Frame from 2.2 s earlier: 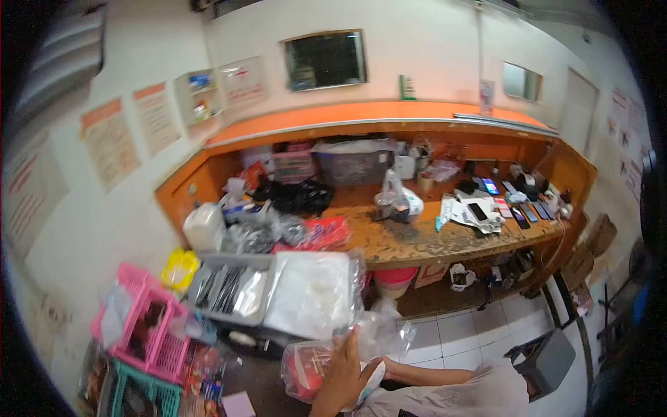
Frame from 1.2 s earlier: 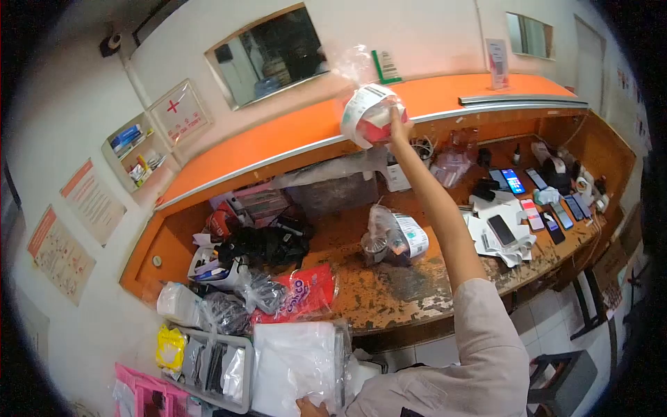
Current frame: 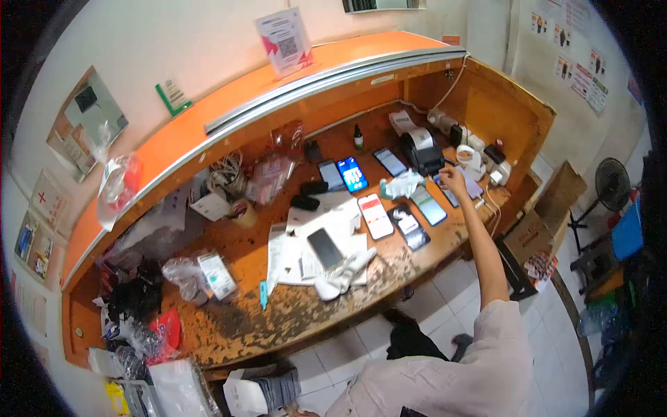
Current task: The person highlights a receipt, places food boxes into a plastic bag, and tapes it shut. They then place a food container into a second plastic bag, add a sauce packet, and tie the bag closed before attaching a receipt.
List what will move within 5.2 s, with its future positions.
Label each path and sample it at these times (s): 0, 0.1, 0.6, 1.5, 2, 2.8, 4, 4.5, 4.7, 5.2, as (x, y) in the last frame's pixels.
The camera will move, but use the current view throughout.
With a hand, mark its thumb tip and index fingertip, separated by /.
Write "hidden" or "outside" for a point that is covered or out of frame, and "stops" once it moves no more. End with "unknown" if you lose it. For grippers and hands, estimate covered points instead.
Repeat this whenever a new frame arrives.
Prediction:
long white printed receipt: (421, 139) (421, 139) (426, 135) (422, 212) (412, 253) (269, 324) (255, 320) stops
teal highlighter: (264, 294) (264, 294) (264, 294) (264, 294) (264, 294) (264, 294) (270, 303) (271, 310) (271, 312) (275, 307)
left hand: (298, 400)/(288, 396) (331, 378)/(321, 373) (389, 269)/(385, 266) (418, 213)/(417, 213) (393, 244)/(395, 246) (262, 329)/(248, 334) (286, 323)/(251, 329) stops
right hand: (440, 174)/(439, 172) (433, 151)/(434, 147) (431, 145)/(434, 147) (418, 202)/(410, 202) (402, 226)/(398, 225) (291, 317)/(297, 313) (260, 312)/(260, 309) (262, 320)/(260, 317) (263, 321)/(261, 318) (267, 319)/(265, 316)

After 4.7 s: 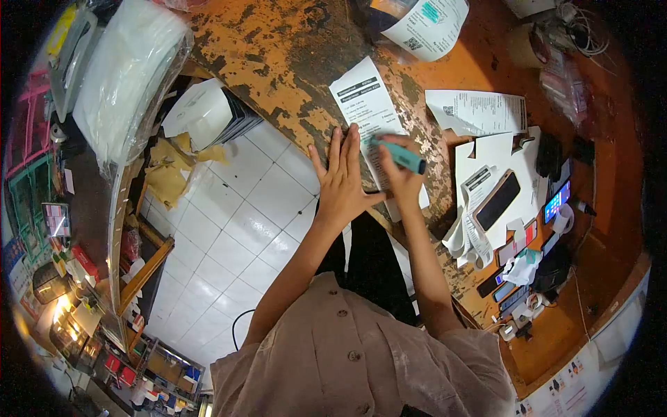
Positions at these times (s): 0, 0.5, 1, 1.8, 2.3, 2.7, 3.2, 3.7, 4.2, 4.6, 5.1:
long white printed receipt: (375, 129) (374, 132) (373, 136) (374, 134) (374, 133) (385, 141) (349, 156) (241, 275) (165, 331) (127, 349) (102, 373)
teal highlighter: (400, 155) (412, 159) (418, 170) (416, 188) (403, 166) (443, 120) (443, 120) (443, 120) hidden hidden hidden
right hand: (380, 151)/(383, 142) (385, 156)/(388, 147) (401, 162)/(405, 155) (398, 181)/(402, 174) (386, 160)/(392, 152) (461, 180)/(457, 172) unknown

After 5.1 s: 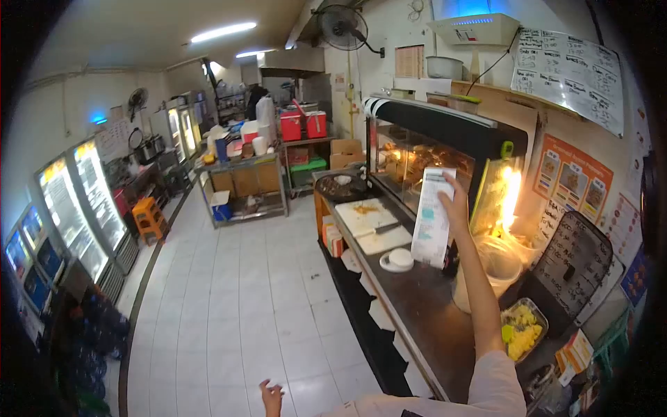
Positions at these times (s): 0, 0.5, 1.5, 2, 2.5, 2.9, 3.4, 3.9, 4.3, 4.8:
long white printed receipt: (434, 217) (408, 120) (401, 118) (401, 118) hidden hidden hidden hidden hidden hidden
left hand: (279, 387)/(270, 382) (288, 275)/(285, 268) (281, 268)/(280, 267) (303, 314)/(306, 313) (350, 411)/(352, 409) outside unknown
right hand: (440, 195)/(444, 176) (412, 107)/(419, 107) (356, 129)/(360, 120) (299, 214)/(294, 204) unknown

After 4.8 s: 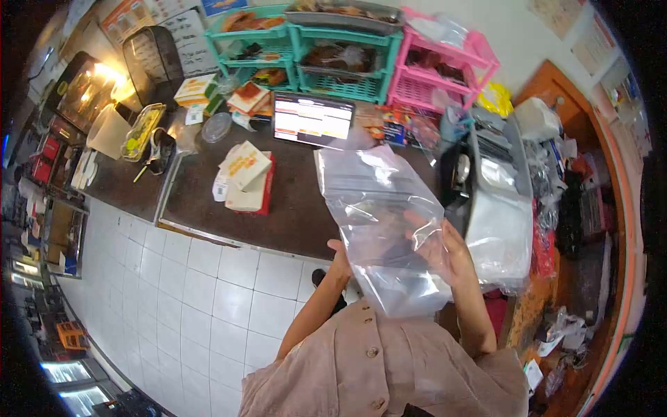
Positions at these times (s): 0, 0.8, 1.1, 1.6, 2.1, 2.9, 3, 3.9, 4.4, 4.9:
clear plastic carrier bag: (384, 229) (385, 211) (375, 222) (321, 217) (325, 231) (321, 226) (329, 225) (300, 237) (295, 222) (293, 217)
small white box with yellow lettering: (246, 165) (246, 165) (246, 165) (246, 165) (246, 165) (307, 161) (317, 165) (323, 165) stops
large white and red food box: (251, 191) (251, 191) (251, 191) (251, 191) (251, 191) (251, 191) (251, 191) (264, 177) (304, 220) (333, 235)
left hand: (334, 240)/(377, 228) (318, 221)/(326, 218) (349, 238)/(346, 238) (287, 203)/(275, 198) (281, 231)/(267, 210) (301, 235)/(303, 235) (308, 239)/(311, 238) (269, 219)/(282, 220) (244, 214)/(243, 207) (258, 210)/(258, 197)
right hand: (451, 219)/(426, 214) (445, 197)/(442, 197) (393, 221)/(390, 223) (358, 209)/(357, 212) (364, 222)/(364, 226) (293, 179)/(310, 151) (294, 179)/(305, 155) (252, 202)/(253, 153) (297, 246)/(279, 203) (321, 260)/(311, 214)

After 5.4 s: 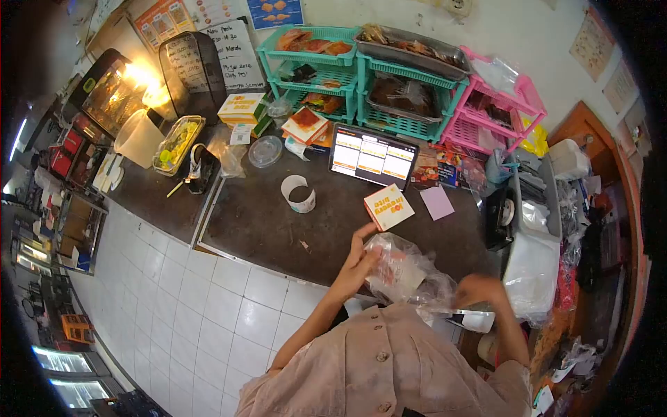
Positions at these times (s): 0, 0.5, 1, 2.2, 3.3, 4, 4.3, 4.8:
clear plastic carrier bag: (409, 275) (413, 270) (397, 266) (459, 241) (456, 249) (463, 258) (463, 250) (459, 260)
small white box with yellow lettering: (389, 207) (389, 207) (387, 206) (409, 257) stops
large white and red food box: (396, 271) (407, 257) stops
thin clear plastic glove: hidden hidden hidden (527, 217) (542, 209) (565, 188) (576, 176) (440, 262)
left hand: (375, 249)/(371, 229) (367, 279)/(368, 281) (365, 286)/(368, 291) (404, 269)/(400, 261) (402, 285)/(404, 279) (411, 281)/(415, 274) (403, 279)/(410, 282) (407, 286)/(408, 272)
right hand: (452, 304)/(453, 293) (458, 267)/(463, 261) (377, 228)/(393, 193) (528, 217)/(528, 216) (559, 200)/(559, 204) (567, 193)/(566, 193) (574, 178)/(574, 180) (435, 282)/(424, 274)

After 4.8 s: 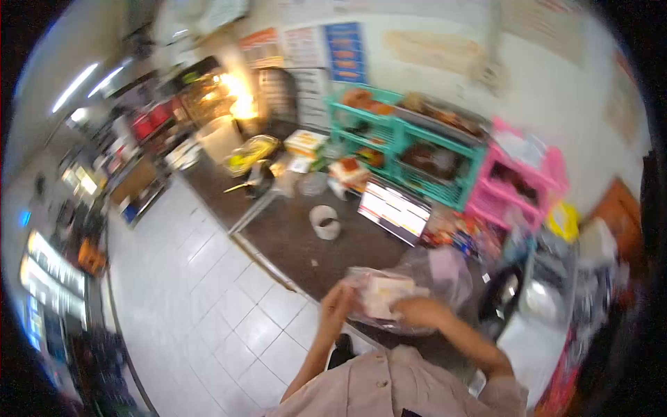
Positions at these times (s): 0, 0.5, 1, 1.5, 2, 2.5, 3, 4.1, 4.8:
clear plastic carrier bag: (406, 292) (395, 303) (392, 295) (383, 313) (396, 294) (400, 291) (386, 305) (425, 290) (423, 304)
left hand: (349, 291)/(358, 285) (351, 298)/(362, 300) (343, 284)/(348, 284) (380, 292)/(381, 283) (388, 303)/(391, 284) (398, 280)/(397, 260) (409, 320)/(398, 294) (422, 298)/(421, 293) (411, 300)/(420, 294)
right hand: (397, 320)/(391, 311) (399, 306)/(392, 284) (421, 295)/(432, 284) (392, 296)/(398, 279) (400, 291)/(396, 249) (386, 298)/(385, 275) (375, 307)/(387, 292) (517, 233)/(518, 234) (493, 242)/(494, 242)

